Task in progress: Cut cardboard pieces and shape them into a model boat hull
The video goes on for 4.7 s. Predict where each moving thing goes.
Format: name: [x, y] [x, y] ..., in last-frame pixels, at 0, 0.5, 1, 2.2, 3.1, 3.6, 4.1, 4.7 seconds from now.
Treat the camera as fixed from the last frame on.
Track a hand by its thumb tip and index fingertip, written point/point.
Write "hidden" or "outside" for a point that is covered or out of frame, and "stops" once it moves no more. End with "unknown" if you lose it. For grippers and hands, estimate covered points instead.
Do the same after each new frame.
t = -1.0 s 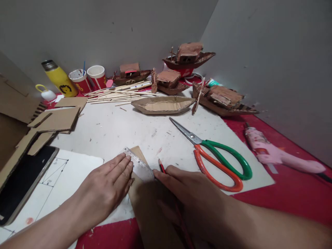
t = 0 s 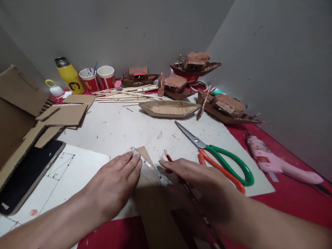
brown cardboard strip: [155, 207] [155, 207] [155, 207] [155, 207] [155, 207] [155, 207] [155, 207] [156, 199]
clear plastic ruler: [164, 190] [167, 187] [167, 187] [167, 187] [167, 187] [167, 187] [166, 185] [168, 162]
red and black pencil: [179, 173] [179, 144] [170, 139] [169, 141] [177, 149] [182, 155] [189, 183] [206, 184]
left hand: [130, 179]/[143, 164] [130, 176]/[142, 163] [129, 179]/[143, 163] [131, 177]/[143, 162] [134, 179]/[144, 162] [135, 177]/[144, 163] [133, 176]/[142, 164] [127, 166]/[129, 153]

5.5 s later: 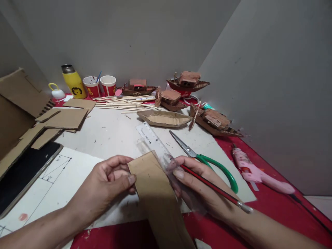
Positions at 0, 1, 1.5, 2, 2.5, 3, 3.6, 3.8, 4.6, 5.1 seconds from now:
brown cardboard strip: [161, 206] [151, 205] [150, 200] [150, 201] [151, 205] stops
clear plastic ruler: [168, 163] [132, 186] [120, 190] [120, 190] [119, 190] [120, 190] [119, 191] [118, 190] [113, 189] [112, 191]
red and black pencil: [210, 184] [154, 180] [162, 184] [162, 184] [162, 183] [162, 184] [162, 185] [162, 184] [165, 184] [166, 154]
left hand: [138, 176]/[137, 168] [131, 161]/[124, 149] [125, 162]/[120, 148] [124, 164]/[122, 148] [124, 165]/[123, 151] [129, 171]/[131, 146] [130, 171]/[132, 147] stops
right hand: [173, 169]/[168, 174] [153, 222]/[137, 185] [152, 186]/[143, 159] [154, 185]/[143, 159] [154, 186]/[143, 160] [155, 184]/[143, 161] [153, 185]/[143, 161] [153, 185]/[142, 161] [155, 183]/[144, 157] [141, 149]/[140, 152]

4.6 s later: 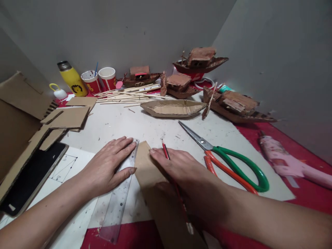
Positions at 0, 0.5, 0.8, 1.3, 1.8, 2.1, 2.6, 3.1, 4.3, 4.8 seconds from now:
brown cardboard strip: [159, 201] [159, 201] [159, 201] [159, 201] [159, 201] [159, 201] [159, 201] [159, 201] [140, 202] [110, 205]
clear plastic ruler: [119, 188] [119, 190] [119, 190] [119, 190] [119, 190] [119, 190] [119, 190] [112, 193] [89, 227] [89, 227]
red and black pencil: [176, 183] [176, 149] [172, 150] [170, 150] [169, 153] [169, 155] [167, 158] [182, 147] [155, 149] [154, 138]
left hand: [134, 169]/[137, 144] [135, 170]/[137, 145] [134, 169]/[136, 145] [134, 170]/[135, 145] [134, 170]/[136, 145] [134, 171]/[136, 146] [133, 170]/[136, 146] [126, 166]/[131, 144] [130, 162]/[137, 149] [113, 155]/[125, 152]
right hand: [164, 181]/[150, 154] [145, 146]/[145, 148] [146, 144]/[145, 148] [143, 146]/[141, 150] [143, 148]/[141, 153] [142, 153]/[140, 159] [140, 159]/[138, 167] [152, 141]/[147, 146] [153, 144]/[152, 128] [153, 150]/[142, 140]

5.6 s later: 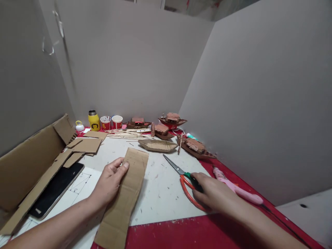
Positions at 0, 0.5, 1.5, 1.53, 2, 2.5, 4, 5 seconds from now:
brown cardboard strip: [126, 196] [118, 206] [126, 153] [127, 151] [113, 114] [145, 116] [143, 124] [148, 133]
scissors with green and orange handles: [185, 177] [233, 163] [194, 157] [190, 159] [181, 175] hidden [184, 179] [183, 179]
left hand: [131, 163]/[135, 161] [135, 165]/[140, 170] [150, 163]/[150, 155] [149, 161]/[149, 153] [139, 139]/[128, 124] [159, 142]/[153, 131] [161, 146]/[154, 136] [159, 146]/[146, 132]
right hand: [197, 189]/[193, 186] [210, 171]/[212, 170] [160, 158]/[160, 159] [158, 161]/[158, 161] [165, 185]/[170, 183] unknown

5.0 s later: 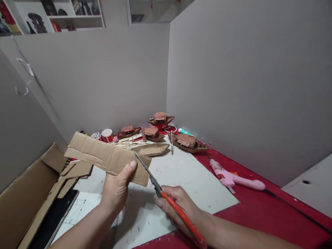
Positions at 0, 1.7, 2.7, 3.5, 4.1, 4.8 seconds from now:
brown cardboard strip: [109, 158] [146, 198] [136, 196] [138, 199] [134, 200] [141, 204]
scissors with green and orange handles: [161, 192] [195, 158] [163, 186] [163, 189] stops
left hand: [134, 161]/[124, 148] [147, 168]/[149, 164] [131, 160]/[133, 151] [135, 162]/[138, 155] [132, 159]/[138, 155] [138, 163]/[142, 167]
right hand: [155, 199]/[165, 209] [182, 176]/[190, 190] [168, 203]/[161, 198] [169, 205]/[163, 204] [161, 201]/[173, 209] [160, 202]/[168, 207]

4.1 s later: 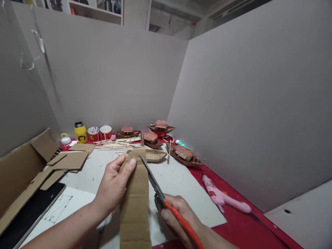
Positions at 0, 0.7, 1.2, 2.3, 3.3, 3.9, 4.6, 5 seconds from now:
brown cardboard strip: [135, 204] [140, 210] [136, 212] [137, 217] [161, 223] [167, 236] [127, 236] [149, 230]
scissors with green and orange handles: [162, 199] [163, 197] [161, 199] [162, 188] [181, 190] [193, 197] [172, 184] [173, 191]
left hand: [139, 160]/[143, 157] [142, 165]/[145, 170] [138, 161]/[137, 174] [136, 161]/[135, 169] [161, 200]/[161, 202] [178, 234]/[167, 235] [135, 233]/[145, 229] [152, 208]/[166, 200]
right hand: [160, 209]/[168, 218] [159, 210]/[164, 216] [156, 210]/[165, 217] [159, 197]/[160, 210] [166, 205]/[163, 205] [183, 218]/[182, 220] [174, 190]/[183, 196] [178, 200]/[185, 200]

